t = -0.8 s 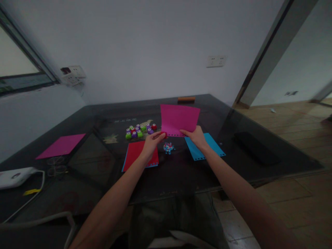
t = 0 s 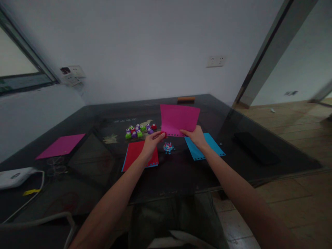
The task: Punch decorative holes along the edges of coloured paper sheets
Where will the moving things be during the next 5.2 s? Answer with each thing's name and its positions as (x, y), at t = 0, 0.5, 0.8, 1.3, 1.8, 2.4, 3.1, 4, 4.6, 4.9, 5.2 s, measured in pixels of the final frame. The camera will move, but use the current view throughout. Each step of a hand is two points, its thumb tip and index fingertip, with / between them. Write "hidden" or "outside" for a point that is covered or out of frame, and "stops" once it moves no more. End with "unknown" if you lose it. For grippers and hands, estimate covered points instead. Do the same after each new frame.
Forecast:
right hand: (181, 130)/(182, 127) (181, 130)/(182, 126) (181, 131)/(182, 126) (181, 130)/(182, 126) (180, 130)/(182, 127) (181, 130)/(182, 126) (181, 130)/(183, 126) (173, 133)/(172, 131) stops

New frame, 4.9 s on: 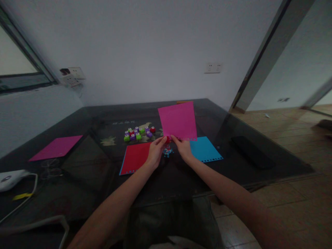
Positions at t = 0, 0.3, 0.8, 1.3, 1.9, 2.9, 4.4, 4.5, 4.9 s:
pink paper sheet with punched edge: (178, 121) (178, 121) (178, 121) (177, 121) (176, 124) (181, 122) (193, 166) (193, 166) (189, 166)
small red craft punch: (168, 139) (168, 139) (168, 139) (168, 139) (167, 141) (166, 142) (173, 145) stops
left hand: (167, 138)/(168, 137) (166, 138)/(167, 137) (166, 138)/(167, 137) (166, 138)/(167, 138) (167, 139)/(167, 137) (171, 142)/(170, 137) (176, 154)/(174, 147) stops
right hand: (172, 135)/(171, 132) (172, 135)/(171, 132) (172, 136)/(171, 132) (172, 136)/(170, 134) (171, 137)/(170, 135) (174, 135)/(176, 129) (179, 138)/(171, 132) (180, 138)/(171, 132) (190, 150)/(186, 151)

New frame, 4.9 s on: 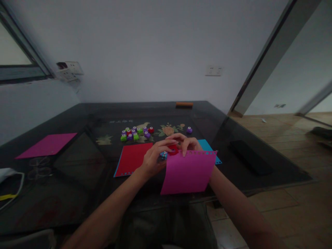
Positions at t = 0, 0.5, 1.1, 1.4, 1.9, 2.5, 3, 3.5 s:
pink paper sheet with punched edge: (188, 172) (189, 173) (192, 173) (193, 173) (193, 173) (193, 172) (187, 156) (205, 129)
small red craft punch: (173, 149) (173, 148) (174, 149) (174, 149) (173, 149) (173, 148) (165, 139) (165, 141)
left hand: (174, 160)/(173, 152) (174, 158)/(173, 150) (174, 158)/(174, 149) (174, 158)/(174, 149) (174, 158)/(174, 151) (174, 157)/(173, 149) (169, 146)/(165, 136) (165, 139)/(166, 138)
right hand: (190, 154)/(185, 156) (192, 149)/(182, 152) (192, 149)/(185, 151) (192, 150)/(186, 150) (193, 150)/(183, 148) (190, 150)/(183, 150) (193, 136)/(190, 135) (200, 128)/(201, 127)

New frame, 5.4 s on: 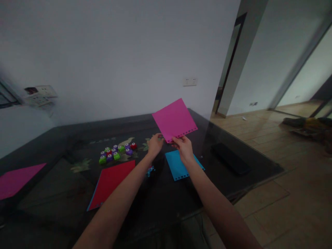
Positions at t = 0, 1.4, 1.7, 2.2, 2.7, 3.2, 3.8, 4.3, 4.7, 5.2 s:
pink paper sheet with punched edge: (174, 120) (146, 153) (148, 153) (150, 152) (151, 152) (150, 153) (150, 152) (153, 150) stops
left hand: (163, 139)/(163, 137) (148, 159)/(148, 157) (145, 157)/(144, 163) (148, 162)/(148, 161) (146, 161)/(147, 161) (147, 161)/(147, 161) (147, 161)/(148, 162) (145, 163)/(147, 163) (145, 167)/(149, 167) (142, 160)/(145, 159)
right hand: (173, 137)/(175, 136) (149, 163)/(149, 155) (149, 162)/(150, 154) (150, 160)/(153, 154) (149, 161)/(153, 155) (149, 161)/(152, 156) (149, 160)/(153, 155) (153, 155)/(158, 151) stops

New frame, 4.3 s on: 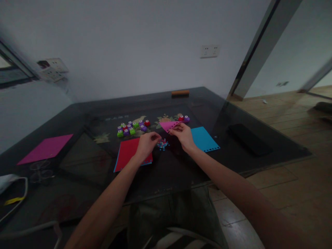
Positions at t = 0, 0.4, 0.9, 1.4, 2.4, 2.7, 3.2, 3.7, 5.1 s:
pink paper sheet with punched edge: (169, 126) (168, 126) (168, 126) (162, 128) (164, 116) (167, 112) (167, 112) (168, 112) (162, 118)
left hand: (160, 139)/(161, 139) (159, 142)/(163, 142) (157, 136)/(160, 135) (150, 125)/(157, 127) (156, 129)/(157, 129) (159, 131)/(158, 135) (159, 131)/(158, 137) (157, 129)/(159, 134) (151, 127)/(151, 128)
right hand: (168, 130)/(173, 127) (168, 130)/(173, 127) (168, 130)/(173, 126) (164, 135)/(167, 128) (179, 121)/(180, 120) (181, 119)/(182, 118) (181, 119)/(182, 117) (181, 120)/(183, 117) (175, 126)/(177, 121)

